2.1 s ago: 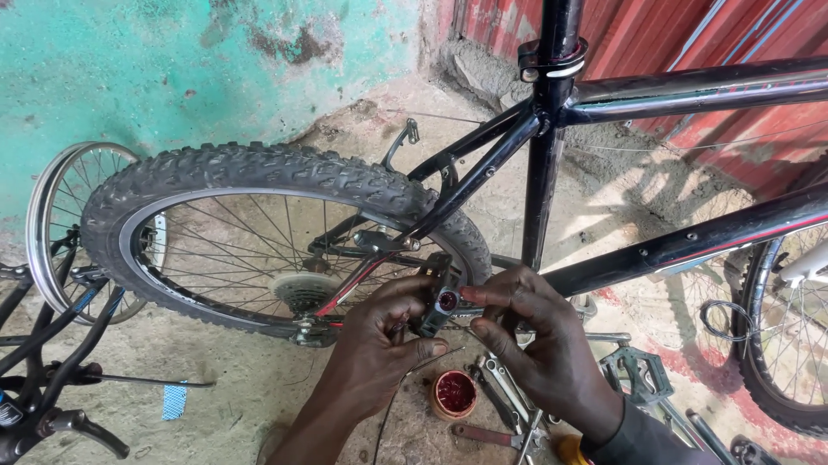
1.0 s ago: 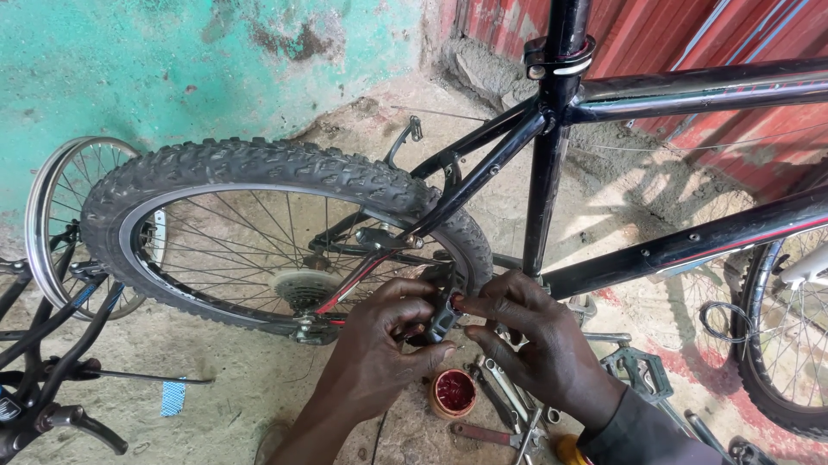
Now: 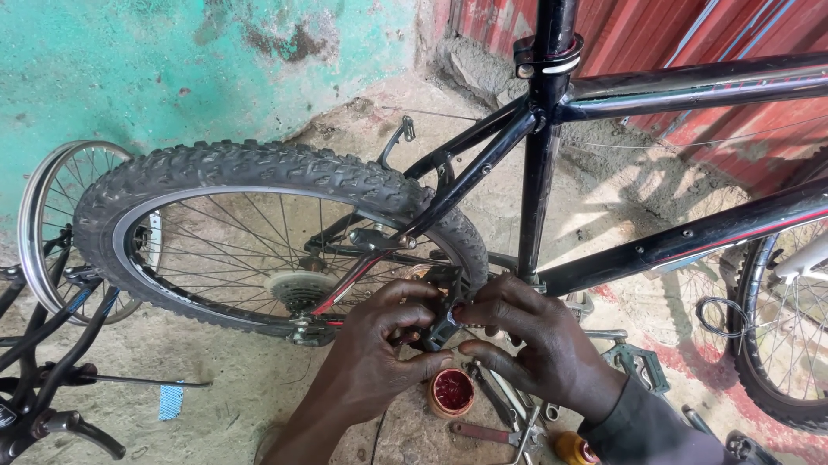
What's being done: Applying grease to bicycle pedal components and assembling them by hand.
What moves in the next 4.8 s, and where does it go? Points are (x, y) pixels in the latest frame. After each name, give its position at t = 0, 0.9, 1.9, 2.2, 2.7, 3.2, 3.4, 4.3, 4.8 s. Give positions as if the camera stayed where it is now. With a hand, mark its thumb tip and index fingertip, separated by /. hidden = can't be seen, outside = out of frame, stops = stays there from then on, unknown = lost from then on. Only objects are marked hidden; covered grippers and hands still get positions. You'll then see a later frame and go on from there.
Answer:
black bicycle pedal body: (442, 314) (446, 320) (445, 326) (444, 325) (443, 322) (442, 315) (437, 310) (415, 303) (415, 309)
left hand: (450, 365)/(438, 336) (447, 367)/(441, 332) (441, 369)/(433, 343) (439, 369)/(436, 333) (443, 367)/(437, 338) (438, 364)/(435, 340) (438, 353)/(433, 338) (421, 342)/(411, 328) (423, 348)/(409, 328)
right hand: (463, 354)/(459, 324) (474, 358)/(473, 320) (481, 367)/(467, 334) (479, 369)/(465, 323) (468, 372)/(457, 320) (474, 366)/(461, 310) (470, 372)/(453, 311) (465, 423)/(455, 373) (459, 423)/(455, 380)

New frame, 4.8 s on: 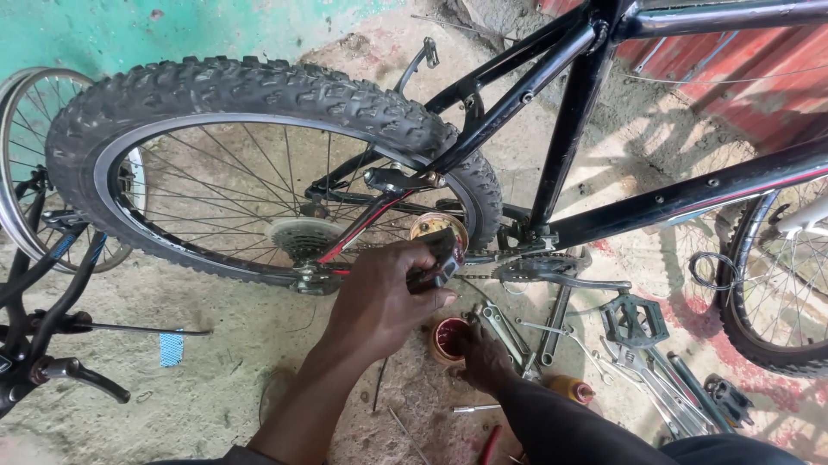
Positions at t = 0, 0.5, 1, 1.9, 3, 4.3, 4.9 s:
black bicycle pedal body: (437, 262) (418, 261) (412, 262) (416, 262) (416, 257) (421, 262) (427, 264)
left hand: (447, 301)/(431, 282) (430, 296)/(415, 286) (432, 294)/(414, 284) (429, 295)/(411, 284) (431, 295)/(413, 281) (434, 299)/(421, 292) (441, 304)/(427, 298)
right hand: (460, 374)/(457, 335) (460, 341)/(463, 327) (465, 273)/(461, 264) (468, 257)/(455, 244) (493, 249)/(484, 244) (518, 256)/(499, 253) (529, 252)/(519, 252)

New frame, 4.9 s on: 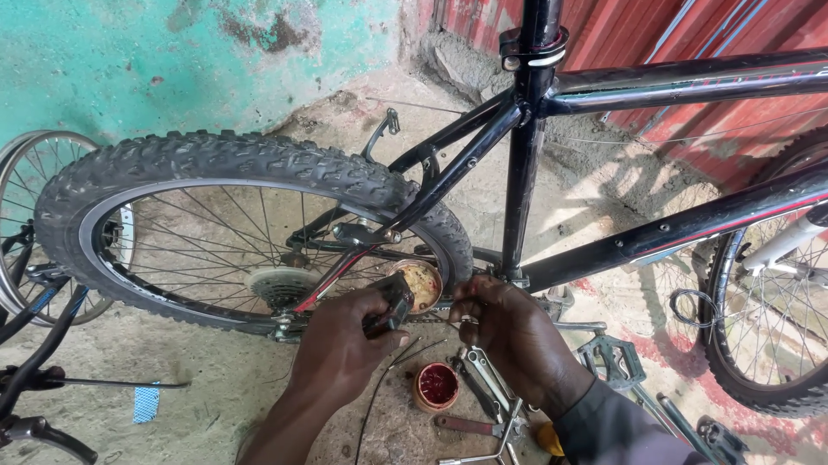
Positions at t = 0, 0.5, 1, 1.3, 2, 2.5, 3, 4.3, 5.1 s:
black bicycle pedal body: (389, 305) (393, 304) (396, 303) (420, 291) stops
left hand: (403, 344)/(389, 338) (405, 343)/(395, 331) (409, 342)/(396, 331) (414, 344)/(411, 316) (423, 344)/(420, 318) (428, 343)/(422, 322) (427, 348)/(433, 318) (426, 343)/(422, 321) (427, 344)/(422, 324)
right hand: (483, 292)/(474, 292) (470, 303)/(466, 291) (469, 301)/(464, 290) (470, 301)/(458, 286) (473, 315)/(444, 285) (485, 298)/(443, 289) (503, 292)/(450, 286) (453, 329)/(429, 296) (458, 333)/(444, 316)

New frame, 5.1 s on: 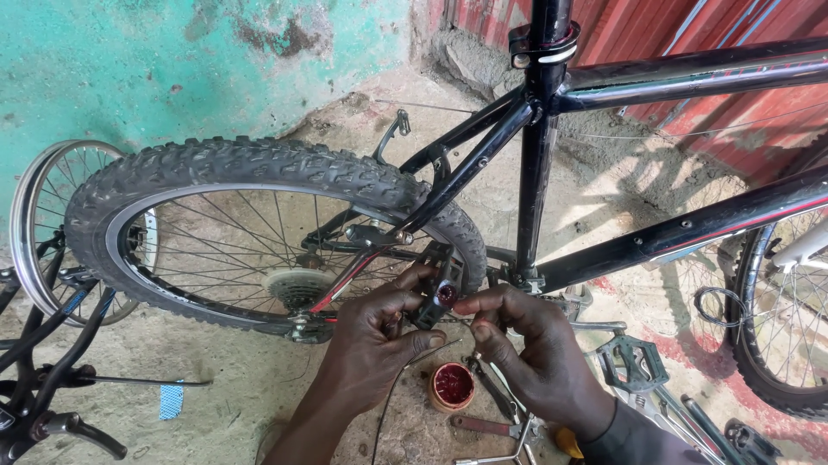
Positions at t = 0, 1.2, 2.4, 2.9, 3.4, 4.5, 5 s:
black bicycle pedal body: (439, 289) (440, 285) (447, 305) (442, 303) (434, 297) (437, 296) (454, 321)
left hand: (440, 343)/(434, 323) (443, 339)/(439, 322) (440, 347)/(449, 316) (437, 346)/(445, 314) (430, 338)/(436, 309) (429, 339)/(431, 312) (428, 369)/(438, 368)
right hand: (471, 332)/(456, 315) (471, 336)/(461, 301) (476, 350)/(475, 325) (478, 351)/(467, 296) (458, 355)/(448, 301) (488, 319)/(464, 297) (490, 310)/(481, 289)

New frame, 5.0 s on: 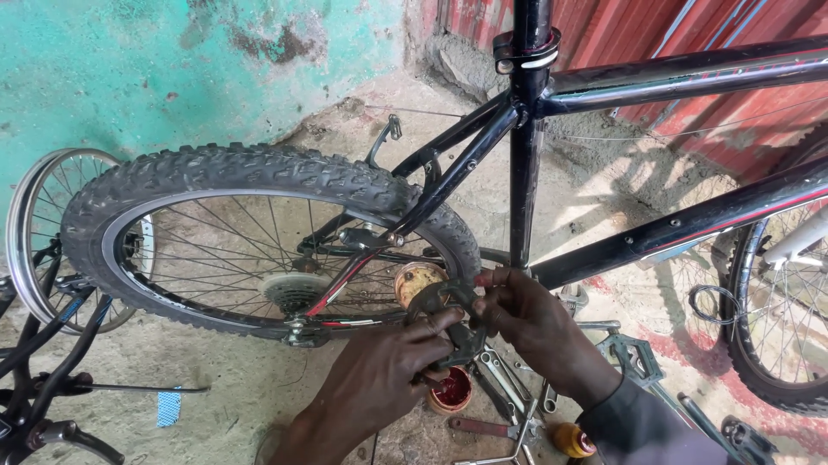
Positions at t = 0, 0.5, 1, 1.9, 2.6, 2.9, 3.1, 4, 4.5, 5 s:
black bicycle pedal body: (448, 323) (460, 290) (395, 285) (375, 300) stops
left hand: (422, 371)/(433, 370) (417, 312)/(391, 276) (398, 301)/(379, 293) (368, 321)/(352, 312) (371, 320)/(355, 310) (374, 318)/(356, 307) (373, 319)/(356, 308) (365, 321)/(350, 310) stops
right hand: (483, 311)/(474, 290) (498, 293)/(499, 257) (472, 340)/(470, 317) (445, 283)/(451, 274) (431, 286)/(447, 276) (447, 286)/(440, 268) (445, 286)/(438, 267) (443, 280)/(436, 273) (434, 279)/(428, 270) (439, 281)/(429, 274)

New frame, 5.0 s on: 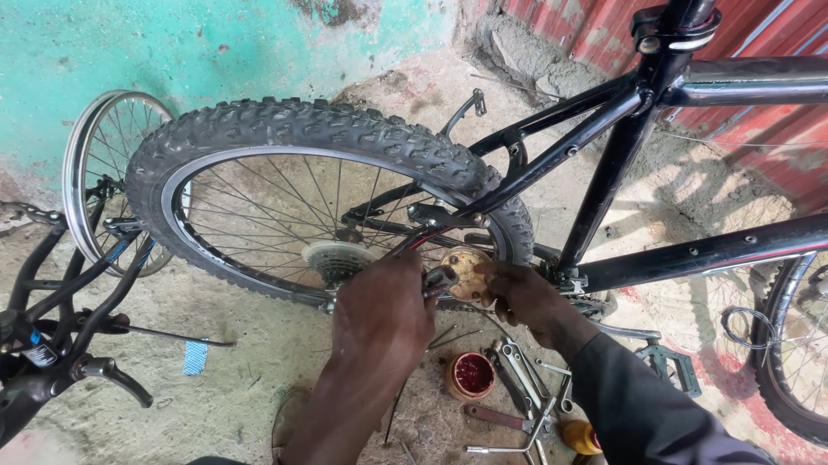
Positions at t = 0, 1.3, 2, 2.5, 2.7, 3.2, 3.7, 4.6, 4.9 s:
black bicycle pedal body: (437, 280) (430, 285) (430, 284) (431, 284) (430, 286) (428, 284) (443, 287) (476, 295) (479, 297)
left hand: (426, 304)/(412, 290) (418, 305)/(402, 292) (417, 304)/(403, 291) (418, 304)/(404, 294) (417, 305)/(404, 293) (417, 302)/(401, 291) (432, 308)/(429, 295) (484, 314)/(469, 311) (482, 312)/(468, 312)
right hand: (493, 272)/(480, 264) (492, 285)/(493, 282) (490, 300)/(489, 289) (490, 298)/(492, 290) (492, 296)/(492, 287) (507, 278)/(494, 283) (516, 282)/(504, 284) (540, 333)/(509, 295) (533, 338)/(500, 298)

